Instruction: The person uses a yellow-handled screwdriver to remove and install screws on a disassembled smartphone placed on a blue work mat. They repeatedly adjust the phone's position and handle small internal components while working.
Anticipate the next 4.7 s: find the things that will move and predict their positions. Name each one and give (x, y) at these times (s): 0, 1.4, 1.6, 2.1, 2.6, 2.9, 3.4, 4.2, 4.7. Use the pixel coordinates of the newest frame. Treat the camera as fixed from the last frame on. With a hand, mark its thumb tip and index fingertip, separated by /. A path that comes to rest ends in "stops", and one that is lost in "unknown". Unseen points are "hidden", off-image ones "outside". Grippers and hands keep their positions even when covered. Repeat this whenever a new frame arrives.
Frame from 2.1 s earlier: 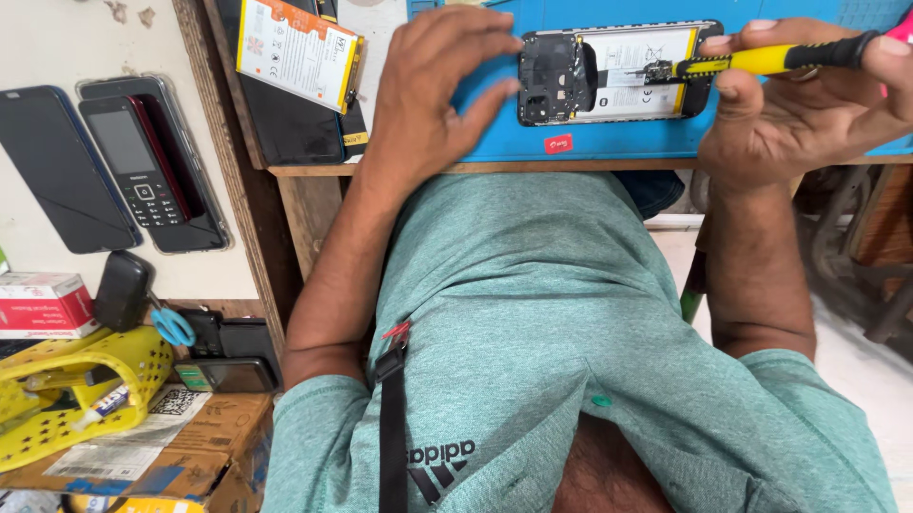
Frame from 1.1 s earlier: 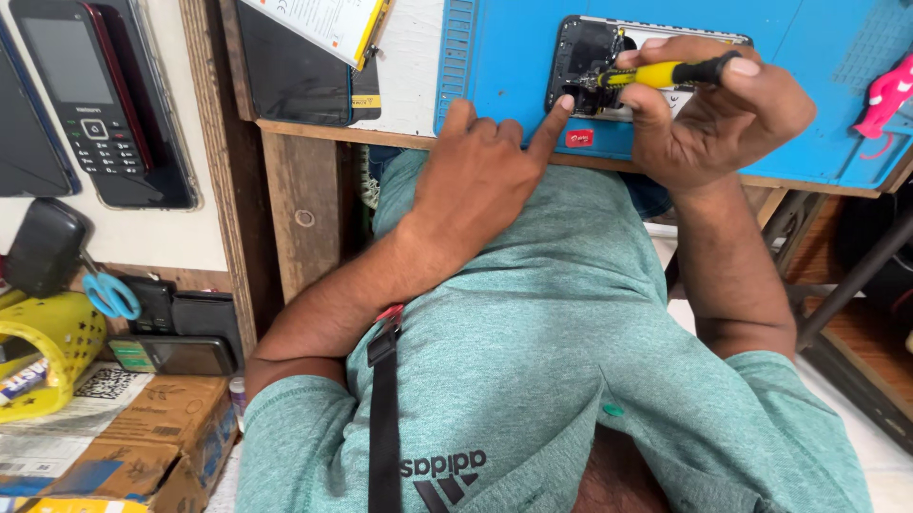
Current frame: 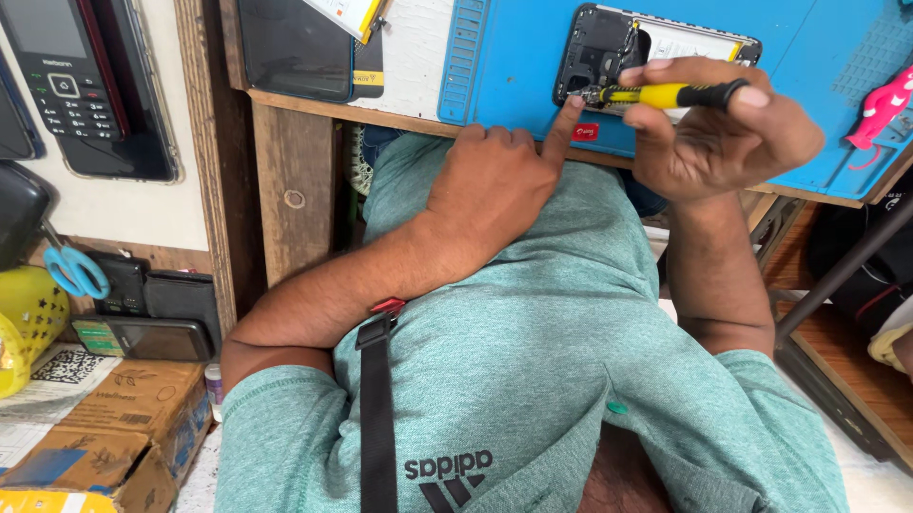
yellow and black screwdriver: (660, 95) (602, 84) (606, 73) (615, 72) (607, 64) (600, 76) (626, 70) (621, 75) (619, 61)
opened smartphone with exposed battery: (656, 66) (696, 61) (683, 66) (657, 69) (656, 53) (659, 52) (664, 53) stops
left hand: (534, 163)/(571, 100) (533, 126)/(560, 7) (564, 126)/outside (556, 97)/(606, 13) (565, 93)/(598, 2) (566, 88)/outside (566, 96)/(601, 4) (578, 104)/outside (574, 93)/outside
right hand: (621, 125)/(736, 96) (573, 119)/(656, 86) (570, 109)/(643, 82) (575, 103)/(651, 60) (577, 91)/(656, 46) (565, 86)/(652, 34) (575, 90)/(672, 52) (569, 123)/(661, 79) (566, 96)/(655, 29)

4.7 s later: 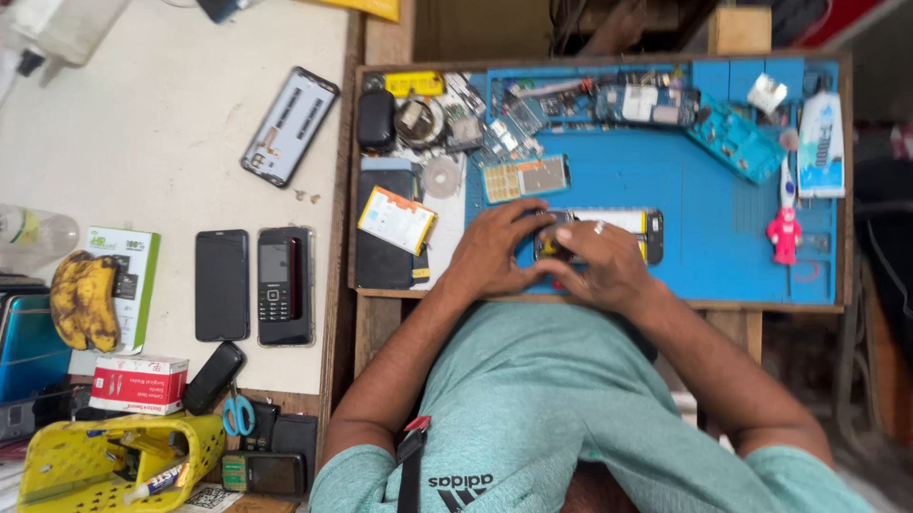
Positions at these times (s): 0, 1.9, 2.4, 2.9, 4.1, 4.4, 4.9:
yellow and black screwdriver: (552, 242) hidden hidden hidden (701, 171) (706, 171) (658, 220)
left hand: (548, 264)/(552, 215) (602, 201)/(606, 180) unknown

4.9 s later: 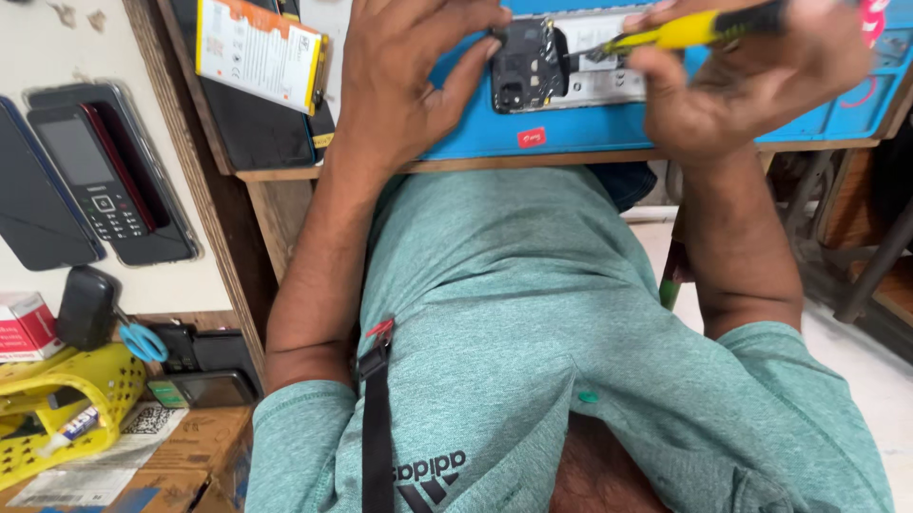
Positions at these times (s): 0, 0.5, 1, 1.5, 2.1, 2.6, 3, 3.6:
yellow and black screwdriver: (685, 30) (620, 58) (597, 64) (558, 55) (540, 60) (556, 33) outside outside
opened smartphone with exposed battery: (588, 60) (576, 66) (581, 62) (551, 52) (547, 65) (560, 58) (574, 58) (574, 58)
left hand: (485, 54)/(493, 22) (496, 138)/(506, 102) (506, 121)/(516, 99) (490, 116)/(505, 84) (480, 138)/(487, 100) (500, 113)/(489, 86) (556, 67)/(555, 25) (585, 33)/outside
right hand: (639, 59)/(787, 10) (576, 75)/(684, 47) (557, 88)/(639, 57) (524, 81)/(579, 26) (511, 85)/(557, 36) (517, 64)/(588, 4) outside outside

